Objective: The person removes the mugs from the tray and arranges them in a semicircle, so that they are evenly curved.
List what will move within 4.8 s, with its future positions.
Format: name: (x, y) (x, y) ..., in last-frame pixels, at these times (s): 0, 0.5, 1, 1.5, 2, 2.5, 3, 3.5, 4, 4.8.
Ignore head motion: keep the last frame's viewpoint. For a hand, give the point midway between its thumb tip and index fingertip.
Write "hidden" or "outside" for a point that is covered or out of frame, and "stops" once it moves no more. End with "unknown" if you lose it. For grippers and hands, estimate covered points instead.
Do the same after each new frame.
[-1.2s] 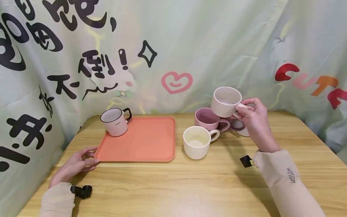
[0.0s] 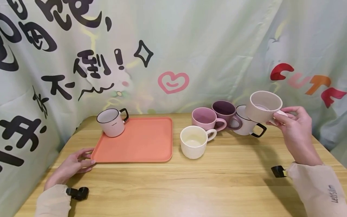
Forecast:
ribbed off-white mug: (264, 107) (279, 111) (284, 116) (279, 121) (274, 128) (269, 132) stops
right hand: (283, 111) (298, 116) (302, 121) (297, 125) (288, 131) (276, 141) (277, 142) (287, 127) (260, 108) (200, 97)

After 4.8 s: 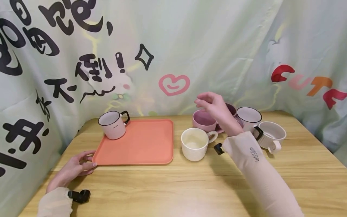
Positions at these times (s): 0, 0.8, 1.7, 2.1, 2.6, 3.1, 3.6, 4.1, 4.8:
right hand: (200, 99) (162, 102) (145, 110) (140, 112) (132, 117) (129, 117) (126, 115) (123, 115) (124, 126)

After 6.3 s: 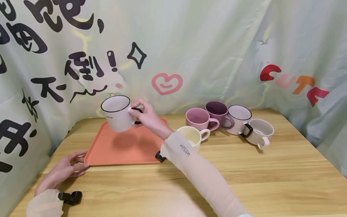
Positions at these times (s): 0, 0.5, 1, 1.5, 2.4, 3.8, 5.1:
white mug with black rim and handle: (118, 113) (128, 112) (140, 111) (155, 111) (187, 110) (233, 117) (268, 126)
right hand: (132, 111) (143, 110) (157, 110) (173, 109) (205, 111) (257, 121) (297, 134)

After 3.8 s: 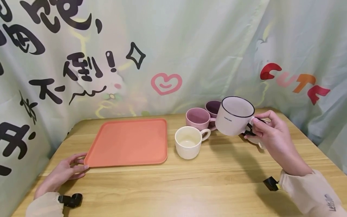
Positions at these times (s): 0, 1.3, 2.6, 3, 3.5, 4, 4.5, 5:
white mug with black rim and handle: (234, 116) (270, 126) (297, 138) (294, 141) (288, 145) (284, 147) (282, 147) (279, 145)
right hand: (258, 120) (299, 133) (326, 148) (321, 149) (314, 152) (299, 157) (291, 157) (287, 155)

